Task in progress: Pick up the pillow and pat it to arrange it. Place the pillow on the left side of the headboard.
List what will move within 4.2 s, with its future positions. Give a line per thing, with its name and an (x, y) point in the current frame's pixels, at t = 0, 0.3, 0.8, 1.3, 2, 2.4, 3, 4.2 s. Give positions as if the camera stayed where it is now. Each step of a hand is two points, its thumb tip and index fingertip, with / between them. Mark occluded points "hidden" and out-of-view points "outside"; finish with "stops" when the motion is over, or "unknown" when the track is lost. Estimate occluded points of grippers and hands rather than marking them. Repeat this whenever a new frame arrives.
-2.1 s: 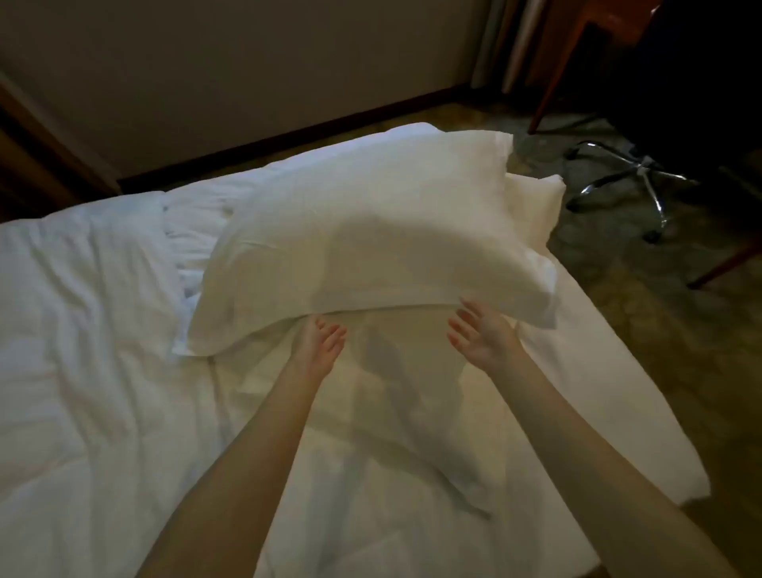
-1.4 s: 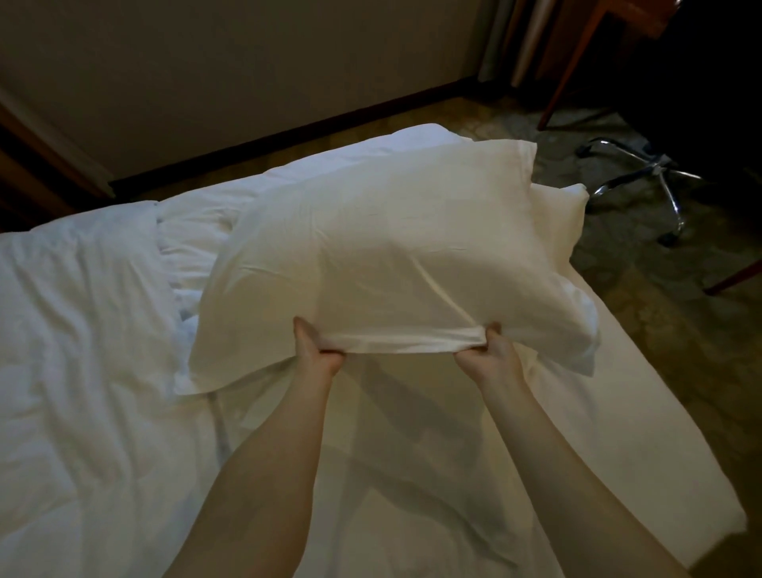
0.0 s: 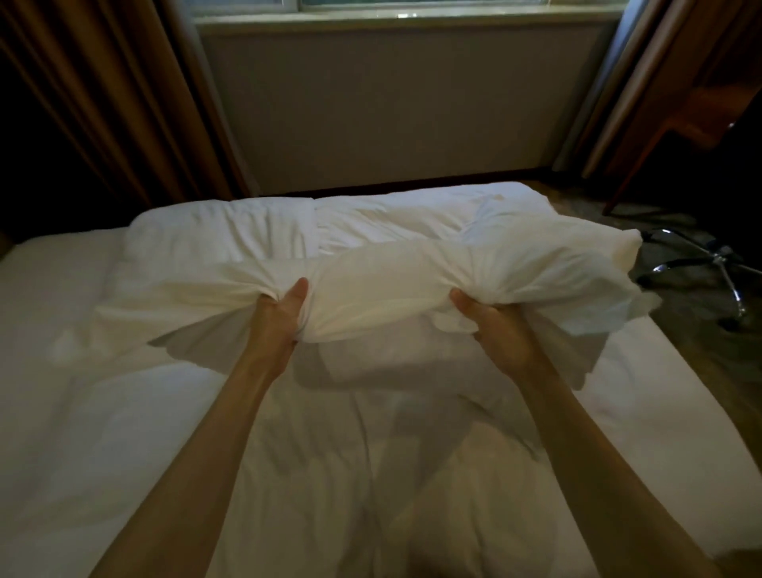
white pillow: (381, 304) (162, 433) outside outside outside outside outside outside
left hand: (307, 279)/(309, 271) (107, 309)/(87, 306) outside outside outside outside outside outside
right hand: (448, 287)/(448, 270) (287, 346)/(310, 298) (123, 352)/(109, 334) outside/(12, 263) outside outside outside/(21, 341) outside

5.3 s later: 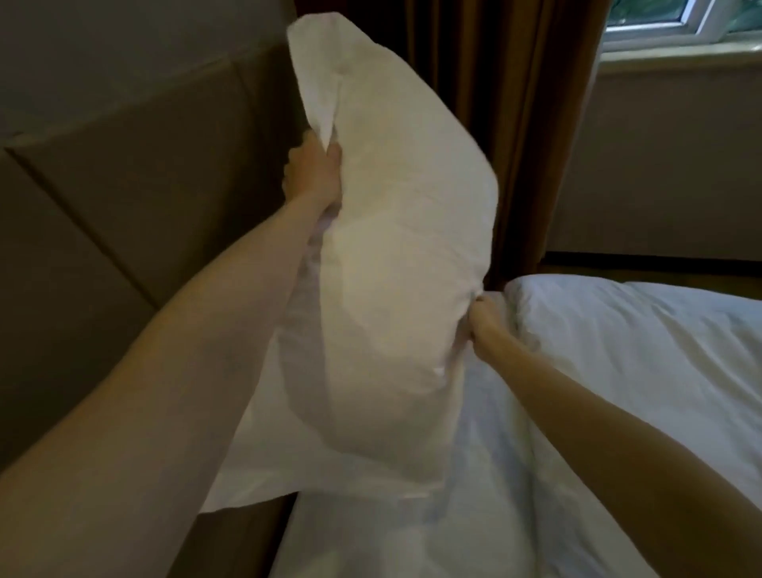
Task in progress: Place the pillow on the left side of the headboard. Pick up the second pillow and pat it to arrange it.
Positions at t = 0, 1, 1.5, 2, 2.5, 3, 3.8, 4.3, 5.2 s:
white pillow: (381, 274) (396, 333) (396, 321) (377, 324) (382, 318) (403, 324) stops
left hand: (330, 140)/(316, 144) (381, 394)/(355, 383) (372, 316)/(371, 322) (342, 337)/(312, 332) (307, 347)/(307, 345) (388, 410)/(398, 419) unknown
right hand: (471, 295)/(465, 296) (433, 357)/(449, 374) (445, 316)/(446, 313) (431, 320)/(435, 311) (492, 326)/(476, 313) (630, 414)/(607, 404) unknown

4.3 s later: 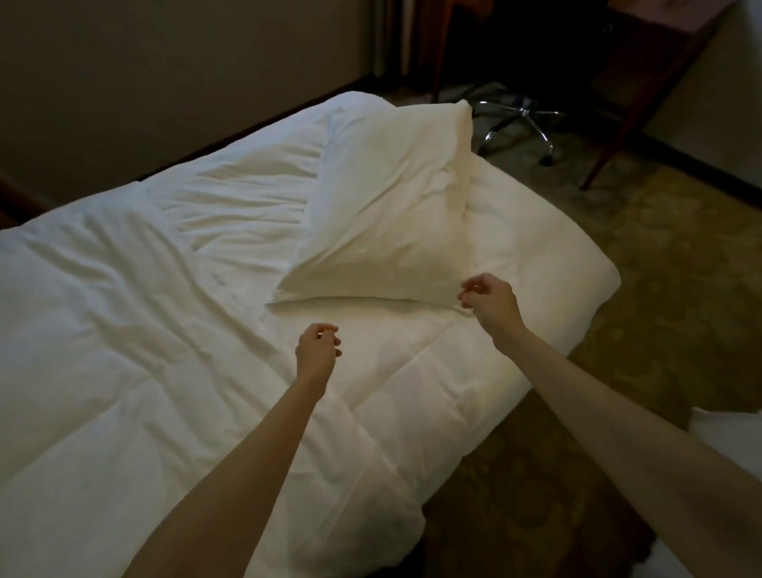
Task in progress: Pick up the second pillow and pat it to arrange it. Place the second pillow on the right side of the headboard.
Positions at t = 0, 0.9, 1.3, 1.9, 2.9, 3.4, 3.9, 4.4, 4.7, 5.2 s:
white pillow: (387, 209) (396, 193) (390, 211) (393, 212) (223, 412) (118, 431) outside outside hidden outside
left hand: (325, 335)/(338, 332) (335, 202)/(306, 206) (347, 213)/(314, 208) (356, 218)/(325, 229) (19, 408)/outside outside outside unknown
right hand: (466, 302)/(461, 291) (416, 199)/(451, 201) (408, 215)/(451, 218) (428, 215)/(438, 214) (262, 282)/(284, 268) (138, 260)/(170, 246) outside outside outside outside

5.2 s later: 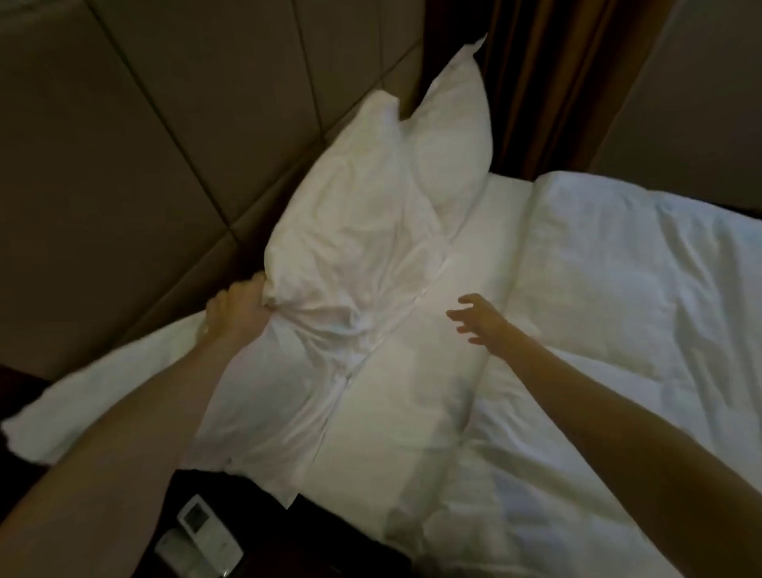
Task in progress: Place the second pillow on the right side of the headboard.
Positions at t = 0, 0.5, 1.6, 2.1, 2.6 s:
white pillow: (310, 310) (312, 321) (299, 310) (290, 304) (284, 318)
left hand: (272, 298)/(263, 286) (292, 358)/(284, 328) (218, 318)/(208, 316) (185, 290)/(180, 294) (183, 308)/(183, 301)
right hand: (452, 314)/(456, 305) (346, 259)/(393, 262) (332, 229)/(339, 217) (343, 240)/(343, 238) (351, 243)/(344, 241)

